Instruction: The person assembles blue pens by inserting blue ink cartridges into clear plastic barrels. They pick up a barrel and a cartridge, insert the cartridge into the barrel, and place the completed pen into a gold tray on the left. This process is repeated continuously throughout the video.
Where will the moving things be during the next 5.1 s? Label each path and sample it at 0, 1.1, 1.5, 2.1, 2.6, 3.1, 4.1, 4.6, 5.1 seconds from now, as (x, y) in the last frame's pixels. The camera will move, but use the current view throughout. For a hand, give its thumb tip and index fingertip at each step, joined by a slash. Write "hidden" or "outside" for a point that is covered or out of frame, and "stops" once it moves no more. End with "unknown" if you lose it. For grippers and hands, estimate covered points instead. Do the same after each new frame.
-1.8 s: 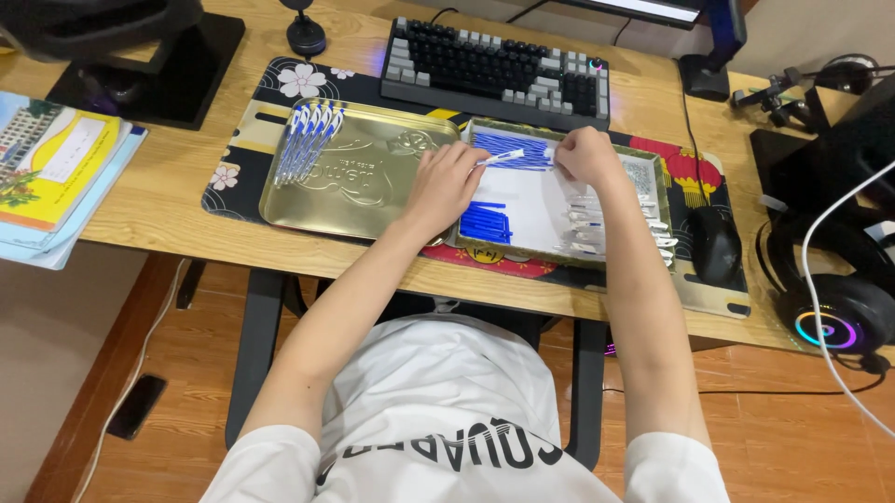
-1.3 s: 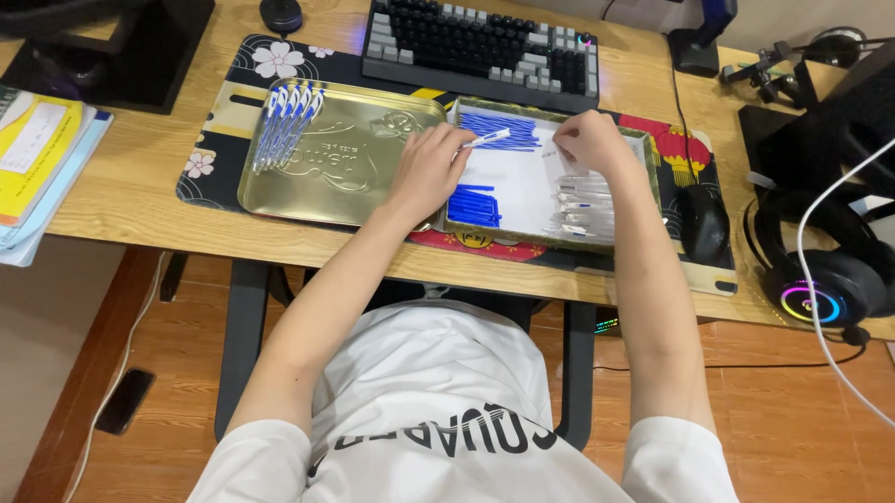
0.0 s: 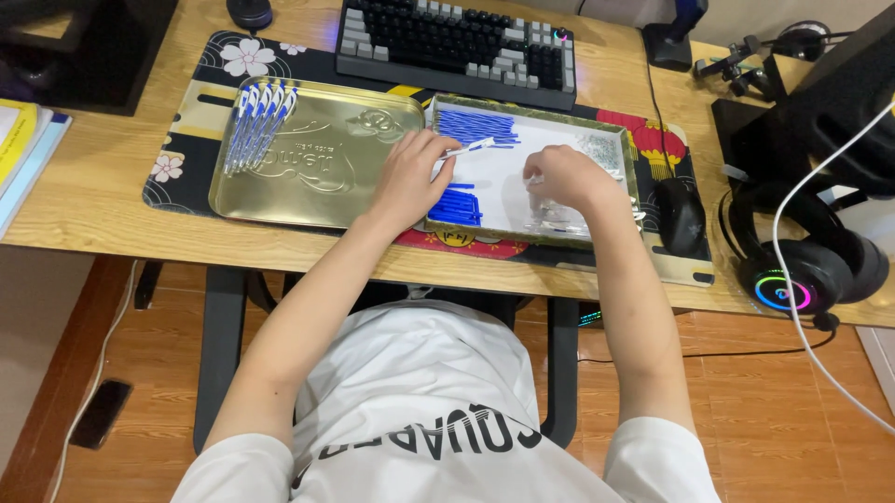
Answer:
clear pen barrel with white clip: (457, 152) (457, 154) (463, 151) (466, 152) (459, 151) (444, 126) (438, 132) (448, 134) (452, 141)
small metal spring: (531, 180) (513, 153) (505, 141) (498, 142) hidden hidden hidden hidden hidden
thin blue ink cartridge: hidden hidden hidden hidden hidden hidden (507, 99) (527, 98) (535, 96)
left hand: (451, 159)/(458, 148) (452, 162)/(458, 151) (458, 159)/(461, 150) (458, 163)/(461, 151) (457, 158)/(461, 145) (444, 142)/(445, 130) (437, 141)/(441, 135) (451, 151)/(445, 131) (452, 151)/(444, 145)
right hand: (536, 191)/(529, 181) (519, 155)/(522, 148) (510, 133)/(511, 118) (506, 131)/(505, 121) (490, 140)/(492, 127) (482, 147)/(484, 145) (514, 130)/(512, 109) (520, 124)/(508, 103) (530, 111)/(529, 99)

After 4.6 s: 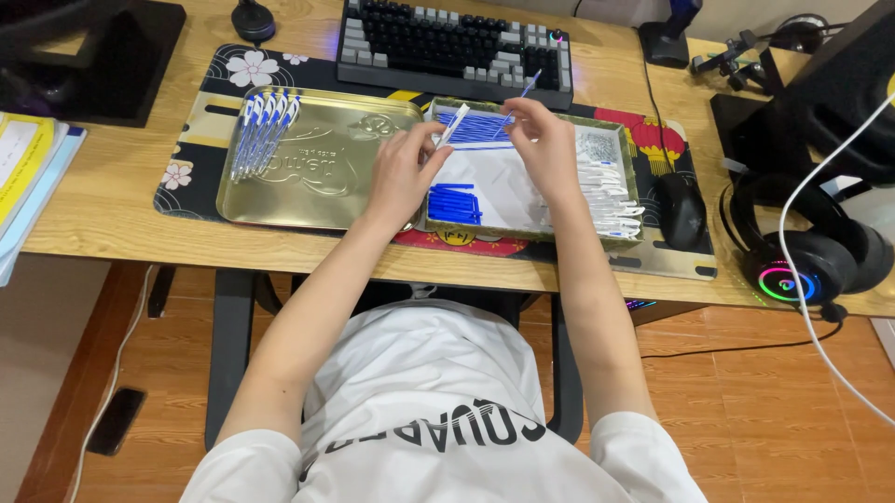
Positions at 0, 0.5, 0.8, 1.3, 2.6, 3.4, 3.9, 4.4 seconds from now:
clear pen barrel with white clip: (446, 134) (450, 140) (450, 142) (450, 144) (451, 145) (459, 151) stops
thin blue ink cartridge: (523, 96) (530, 94) (544, 89) (536, 97) hidden hidden hidden hidden
blue pen plunger: hidden hidden hidden hidden (486, 153) (513, 132) (506, 136) (499, 142)
left hand: (450, 151)/(443, 131) (451, 150)/(442, 145) (447, 151)/(442, 146) (449, 154)/(443, 148) (451, 155)/(444, 147) (453, 160)/(447, 151) (451, 159)/(446, 150) (453, 159)/(454, 149)
right hand: (516, 122)/(504, 101) (527, 109)/(525, 97) (536, 95)/(537, 84) (531, 99)/(541, 89) (492, 160)/(491, 151) (510, 136)/(513, 126) (499, 140)/(505, 127) (489, 146)/(489, 139)

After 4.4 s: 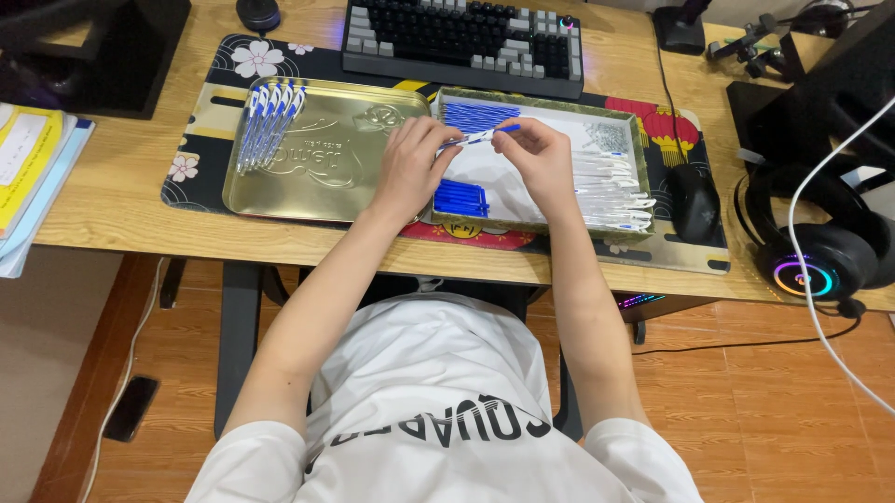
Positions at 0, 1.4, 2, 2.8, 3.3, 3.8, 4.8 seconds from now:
left hand: (459, 148)/(460, 137) (457, 144)/(459, 137) (455, 140)/(454, 119) (450, 141)/(451, 121) (450, 142)/(452, 127) (454, 143)/(458, 130) (450, 159)/(447, 145)
right hand: (495, 134)/(495, 126) (500, 129)/(502, 123) (495, 134)/(494, 130) (489, 134)/(480, 136) (646, 491)/(648, 487) outside/(673, 498) (498, 183)/(488, 150)

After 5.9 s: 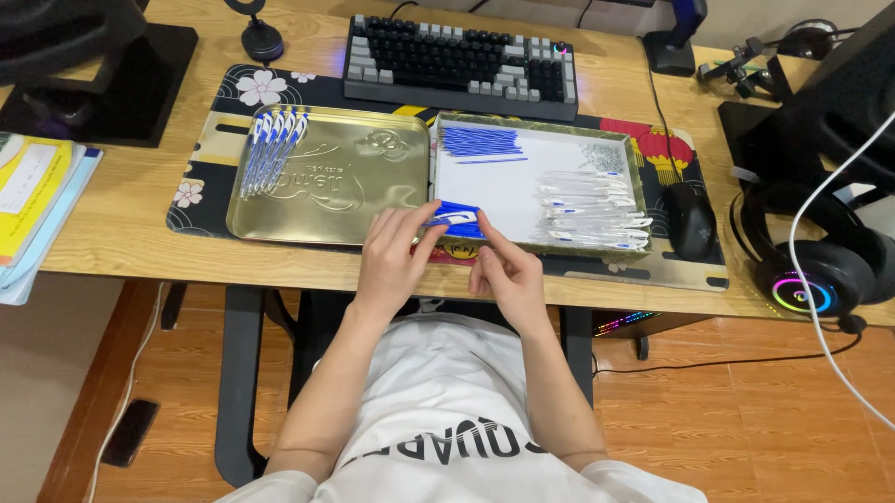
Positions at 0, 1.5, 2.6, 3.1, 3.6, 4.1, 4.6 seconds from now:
clear pen barrel with white clip: (441, 221) (441, 221) (309, 142) (305, 147) (300, 153) stops
left hand: (444, 224)/(442, 203) (440, 225)/(439, 213) (307, 163)/(310, 158) (298, 140)/(292, 148) (403, 185)/(402, 180) (448, 215)/(450, 211) (448, 213)/(448, 212)
right hand: (483, 252)/(476, 216) (503, 239)/(490, 209) (496, 238)/(475, 228) (496, 238)/(475, 228) (505, 222)/(486, 212) (561, 167)/(557, 167) (562, 167)/(562, 166)

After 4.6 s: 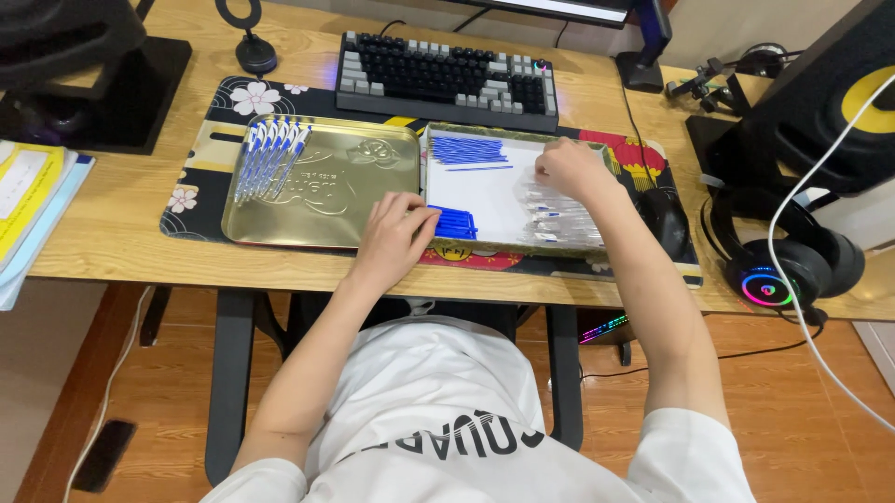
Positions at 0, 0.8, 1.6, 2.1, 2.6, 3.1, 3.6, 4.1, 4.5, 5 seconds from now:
clear pen barrel with white clip: hidden (440, 201) (416, 194) (423, 204) (422, 203) (435, 216) (423, 220) (431, 216) (438, 219) (441, 219)
small metal spring: hidden hidden hidden hidden hidden (506, 186) (470, 212) (464, 211) hidden hidden
left hand: (435, 219)/(435, 219) (442, 203)/(465, 207) (421, 199)/(423, 191) (433, 206)/(432, 194) (430, 207)/(429, 195) (444, 222)/(437, 212) (441, 222)/(436, 211) (441, 221)/(434, 212) (445, 224)/(443, 208) unknown
right hand: (541, 177)/(541, 177) (431, 266)/(421, 265) (581, 144)/(575, 142) (570, 179)/(566, 180) (568, 176)/(563, 166) (508, 187)/(510, 178) (476, 205)/(476, 197) (466, 212)/(464, 205) (456, 217)/(454, 202) (462, 213)/(457, 200)

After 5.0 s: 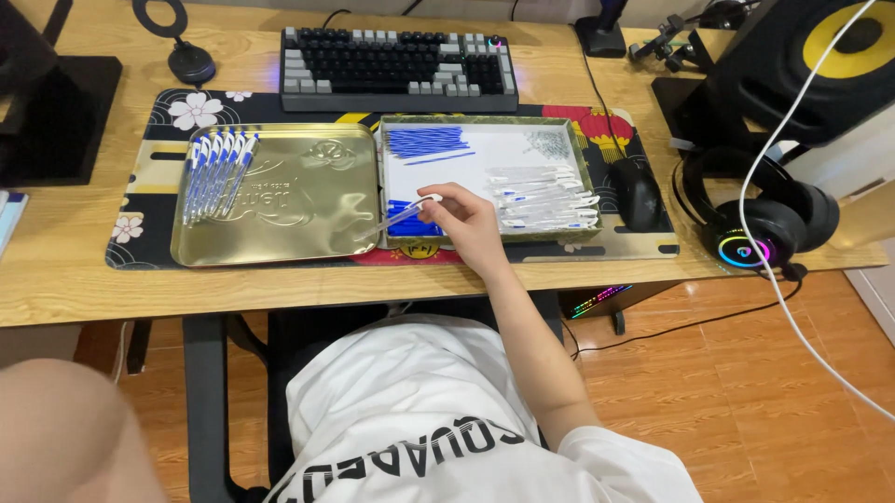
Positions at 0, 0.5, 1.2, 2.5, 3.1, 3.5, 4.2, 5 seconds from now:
clear pen barrel with white clip: (404, 214) (405, 217) (406, 222) (407, 211) (407, 215) (409, 215) (417, 203) (394, 180)
right hand: (425, 206)/(419, 192) (425, 209)/(419, 196) (425, 211)/(419, 199) (427, 203)/(421, 190) (427, 205)/(420, 193) (428, 207)/(421, 196) (457, 193)/(455, 169) (446, 158)/(438, 153)

